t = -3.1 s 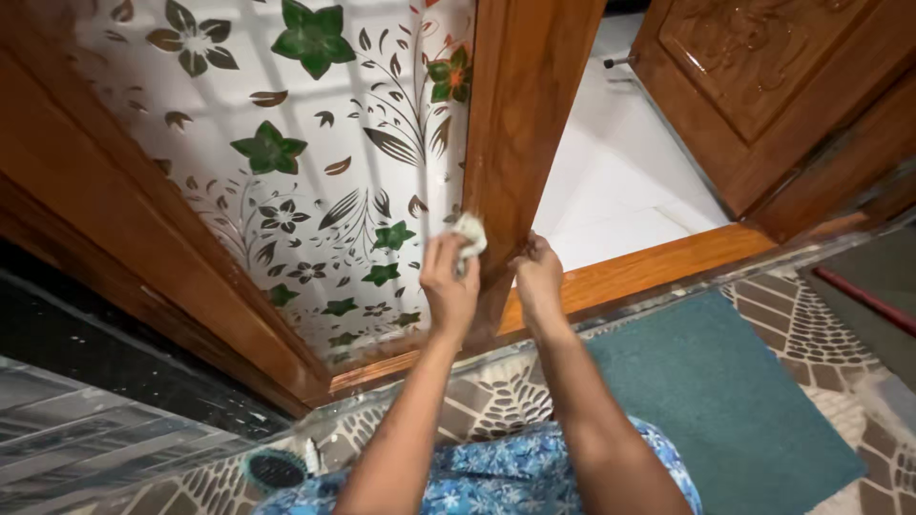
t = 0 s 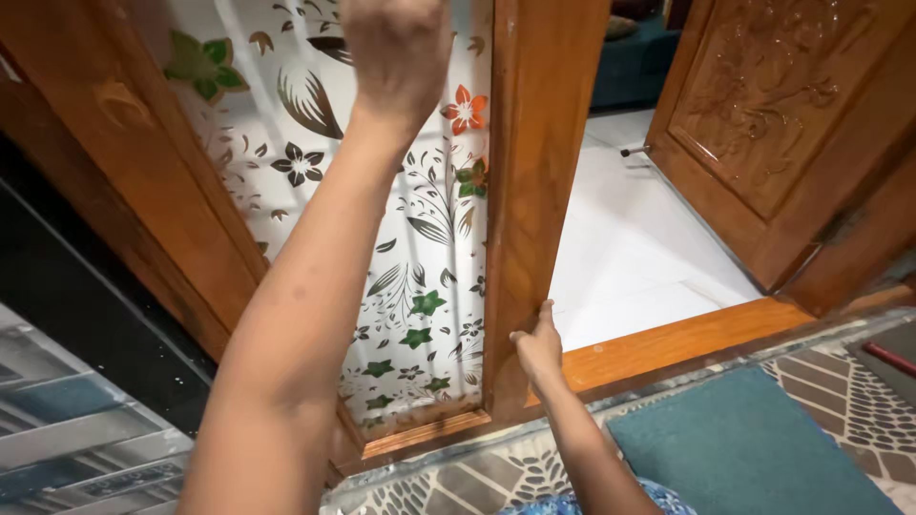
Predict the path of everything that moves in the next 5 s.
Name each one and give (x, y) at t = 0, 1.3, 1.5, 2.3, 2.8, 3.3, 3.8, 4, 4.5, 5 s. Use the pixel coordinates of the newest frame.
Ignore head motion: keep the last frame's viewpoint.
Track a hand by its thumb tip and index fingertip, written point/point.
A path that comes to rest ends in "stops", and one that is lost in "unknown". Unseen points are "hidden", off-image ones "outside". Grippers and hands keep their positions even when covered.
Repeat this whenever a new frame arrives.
small white cleaning cloth: hidden hidden hidden (390, 373) (474, 313) (397, 266) (395, 301) (405, 370) (413, 247) (454, 246)
left hand: (431, 2)/(427, 16) (495, 36)/(513, 16) (488, 33)/(500, 29) (375, 359)/(375, 351) (324, 355)/(326, 344) (337, 357)/(343, 350) (322, 352)/(329, 346) (321, 349)/(329, 340) stops
right hand: (514, 335)/(551, 300) (517, 328)/(555, 295) (520, 330)/(553, 299) (414, 367)/(405, 361) (470, 324)/(485, 310) (405, 260)/(417, 238) (380, 320)/(372, 309) (403, 401)/(395, 391) (411, 268)/(398, 265) (457, 274)/(440, 264)

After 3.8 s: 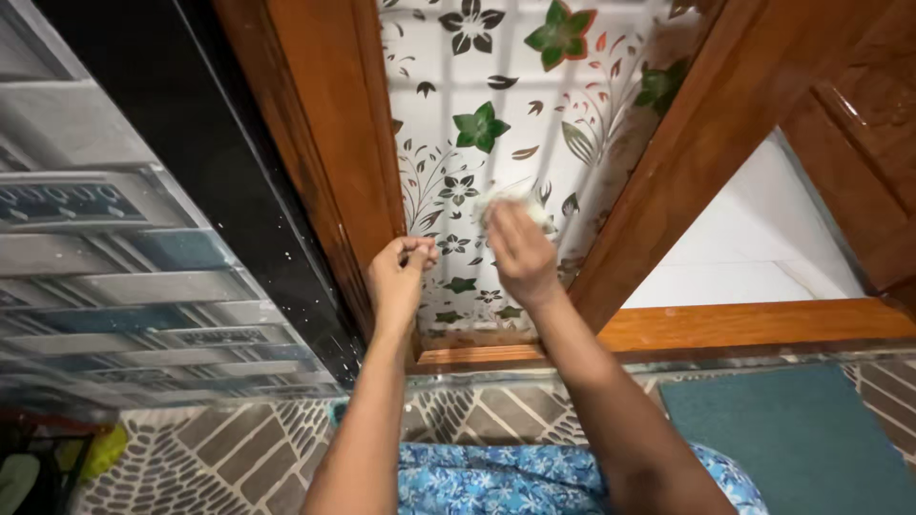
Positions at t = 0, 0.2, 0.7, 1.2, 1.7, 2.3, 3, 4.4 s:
small white cleaning cloth: (515, 209) (495, 282) (555, 152) (598, 161) (564, 272) (605, 182) (566, 144) (445, 282)
left hand: (424, 246)/(431, 242) (424, 243)/(431, 236) (429, 241)/(435, 233) (426, 238)/(433, 232) (426, 235)/(431, 230) (424, 235)/(429, 229) (424, 236)/(432, 230) (378, 250)/(389, 245)
right hand: (494, 226)/(491, 212) (487, 312)/(482, 300) (544, 176)/(535, 169) (590, 193)/(578, 178) (531, 299)/(558, 269) (550, 226)/(591, 192) (508, 204)/(547, 157) (454, 323)/(430, 296)

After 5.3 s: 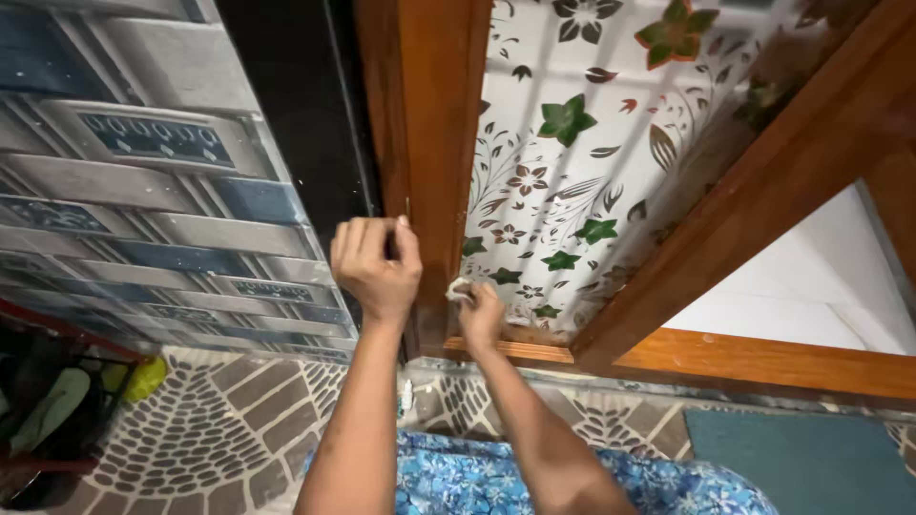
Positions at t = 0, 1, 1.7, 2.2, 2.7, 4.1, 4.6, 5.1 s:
small white cleaning cloth: (461, 290) (519, 275) (484, 269) (598, 146) (573, 299) hidden (558, 153) (536, 3)
left hand: (398, 219)/(395, 233) (377, 212)/(377, 240) (381, 210)/(381, 244) (379, 203)/(379, 236) (378, 204)/(376, 237) (499, 215)/(443, 154) (490, 221)/(445, 152) (495, 227)/(443, 153)
right hand: (465, 302)/(466, 292) (519, 300)/(513, 275) (479, 280)/(473, 272) (604, 168)/(583, 159) (574, 311)/(562, 299) unknown

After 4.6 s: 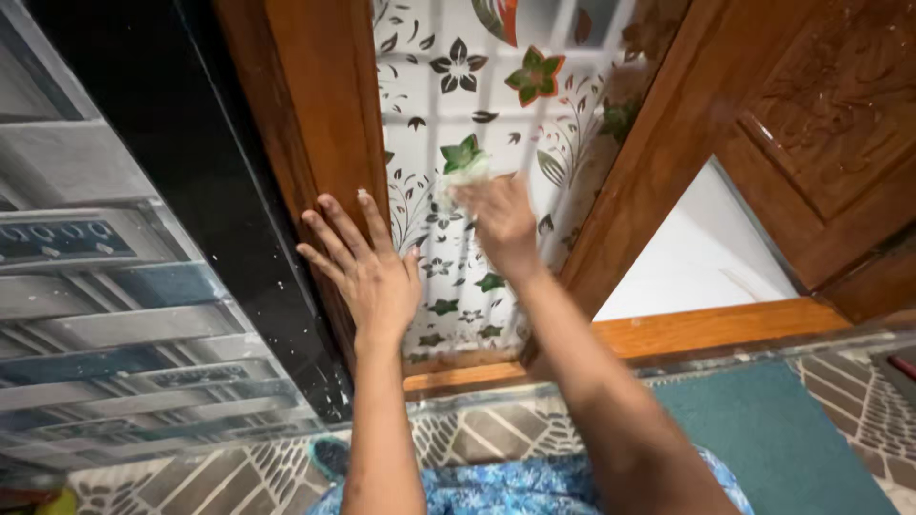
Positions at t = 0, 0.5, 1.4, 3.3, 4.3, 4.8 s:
small white cleaning cloth: (464, 180) (415, 56) hidden hidden (580, 134) (598, 117)
right hand: (477, 193)/(461, 190) (461, 103)/(447, 84) (436, 82)/(425, 66) (438, 68)/(442, 68) (504, 194)/(563, 145) (501, 179)/(574, 130)

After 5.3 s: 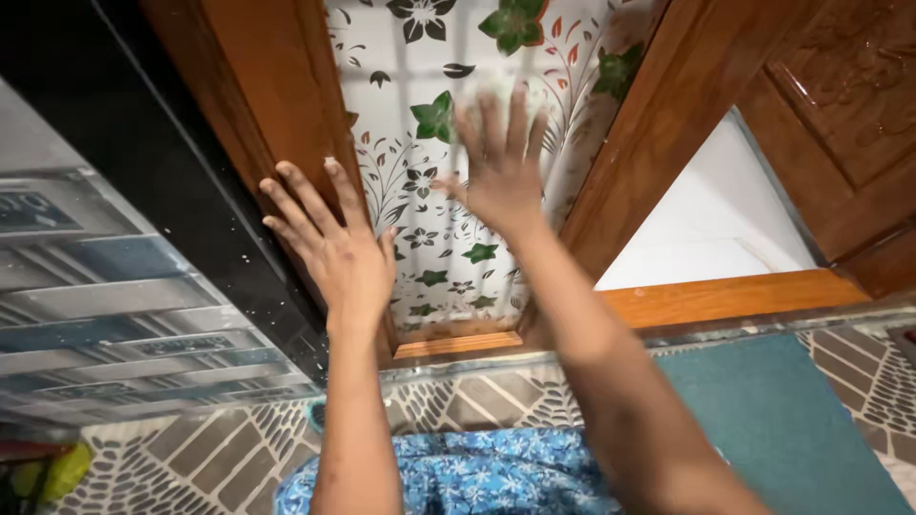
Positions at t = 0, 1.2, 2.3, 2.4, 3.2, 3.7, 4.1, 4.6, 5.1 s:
small white cleaning cloth: (504, 112) hidden (505, 188) (576, 69) (501, 302) (434, 209) (495, 296) (454, 303) (485, 298)
left hand: (398, 226)/(327, 158) (387, 225)/(330, 168) (355, 219)/(338, 169) (351, 218)/(336, 168) (346, 211)/(326, 166) (352, 214)/(337, 169) (355, 218)/(334, 174) (355, 217)/(336, 174) (409, 241)/(401, 218)
right hand: (436, 176)/(461, 110) (343, 59)/outside (474, 232)/(482, 194) (502, 152)/(551, 91) (459, 300)/(511, 279) (410, 261)/(408, 223) (523, 321)/(492, 305) (488, 309)/(457, 308) (486, 295)/(487, 281)

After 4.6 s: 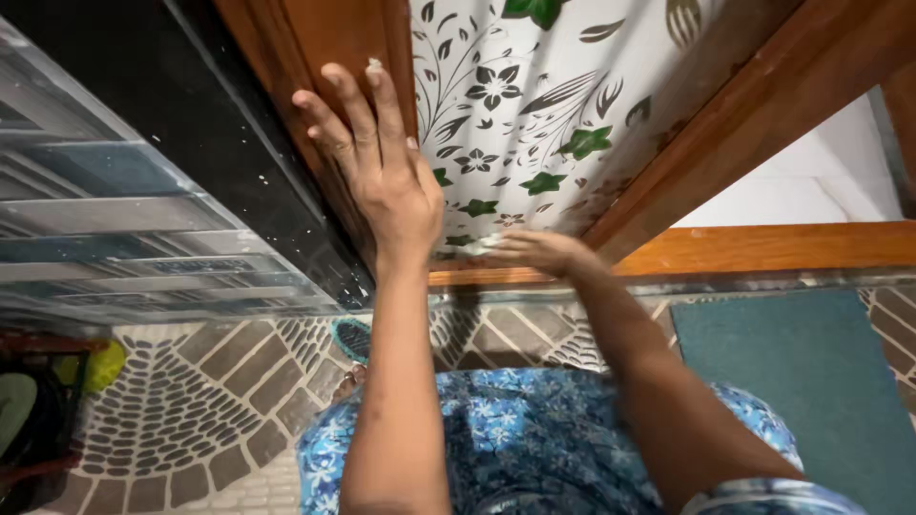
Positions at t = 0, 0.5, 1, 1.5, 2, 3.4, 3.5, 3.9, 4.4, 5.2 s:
small white cleaning cloth: (490, 245) (532, 249) (545, 244) (540, 229) (540, 253) (443, 271) (449, 264) (442, 262) (463, 265) (552, 264)
left hand: (398, 142)/(381, 81) (460, 178)/(453, 148) (547, 244)/(532, 230) (529, 265)/(516, 232) (542, 255)/(536, 237) (444, 266)/(434, 267) (448, 263)/(436, 265) (441, 263)/(431, 264) (461, 264)/(450, 265) (544, 262)/(539, 262)
right hand: (527, 255)/(493, 251) (535, 245)/(538, 229) (567, 215)/(562, 223) (568, 219)/(566, 197) (565, 230)/(565, 201) (722, 143)/(793, 130) (720, 145)/(791, 131) (722, 150)/(793, 135) (726, 152)/(792, 139) (722, 162)/(780, 141)

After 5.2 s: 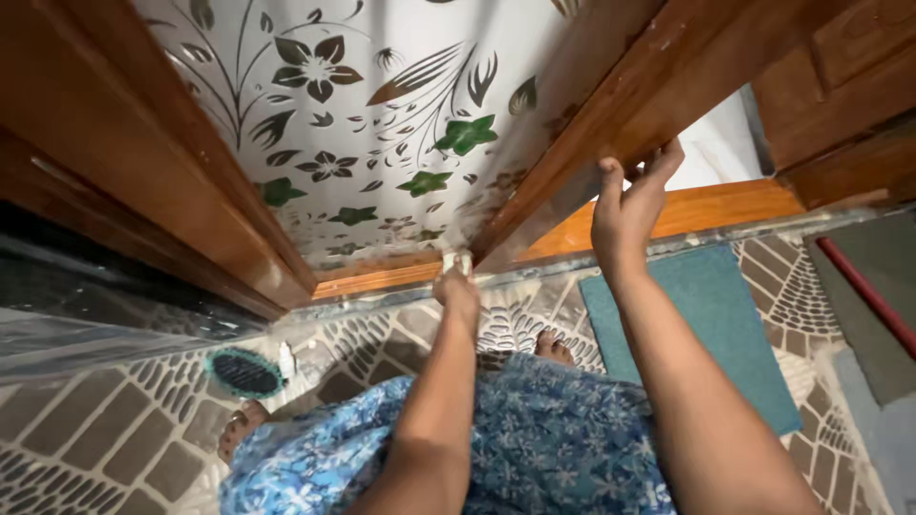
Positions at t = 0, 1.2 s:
right hand: (607, 155)/(661, 129) (578, 185)/(604, 196)

